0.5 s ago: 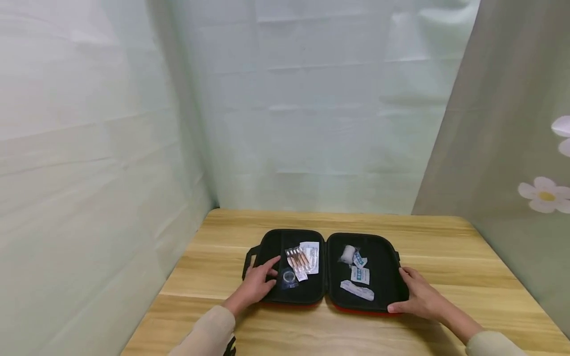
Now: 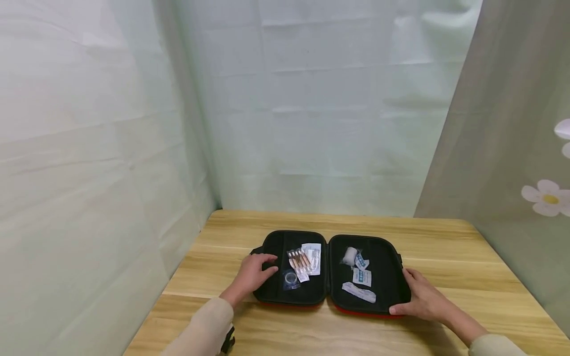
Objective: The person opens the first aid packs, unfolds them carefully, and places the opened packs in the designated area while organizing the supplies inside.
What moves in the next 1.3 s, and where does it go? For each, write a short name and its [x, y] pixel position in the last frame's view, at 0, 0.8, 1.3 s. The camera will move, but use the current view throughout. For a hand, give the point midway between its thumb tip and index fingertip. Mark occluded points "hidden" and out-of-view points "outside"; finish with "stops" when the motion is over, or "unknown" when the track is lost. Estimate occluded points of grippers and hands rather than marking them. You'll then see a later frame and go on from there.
left hand: [267, 264] [286, 248] [288, 254]

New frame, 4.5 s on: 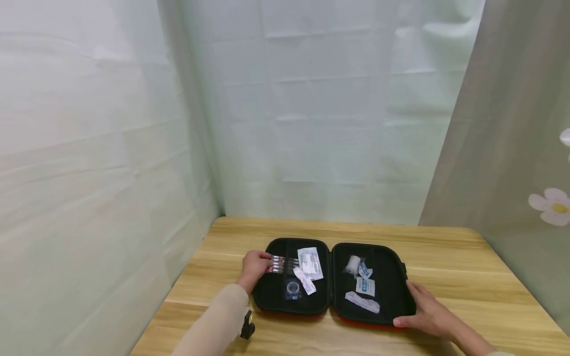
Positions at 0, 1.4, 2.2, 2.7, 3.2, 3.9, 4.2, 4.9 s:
narrow white wrapped bandage: [305, 281] [305, 281] [305, 280] [297, 279] [284, 276] [263, 285] [265, 290] [272, 295]
left hand: [261, 262] [274, 258] [288, 267] [277, 267] [262, 272] [241, 286] [243, 291] [250, 291]

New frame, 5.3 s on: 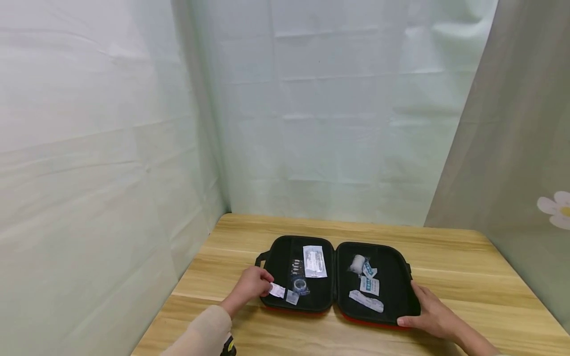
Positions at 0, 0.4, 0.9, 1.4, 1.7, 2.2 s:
narrow white wrapped bandage: [283, 294] [289, 297] [300, 301] stops
left hand: [261, 287] [267, 290] [273, 290] [273, 283] [277, 268] [299, 244]

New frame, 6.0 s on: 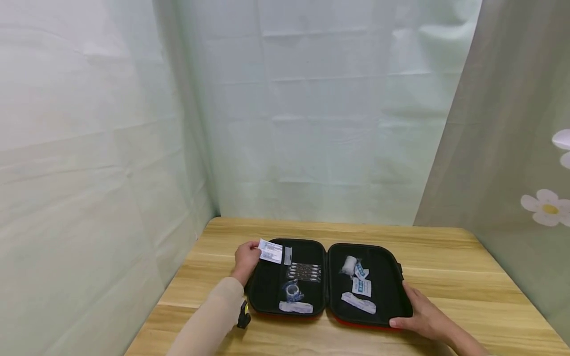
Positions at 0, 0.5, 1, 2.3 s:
wide white printed sachet: [274, 252] [278, 253] [287, 253] [302, 256]
left hand: [249, 250] [254, 251] [260, 252] [270, 243]

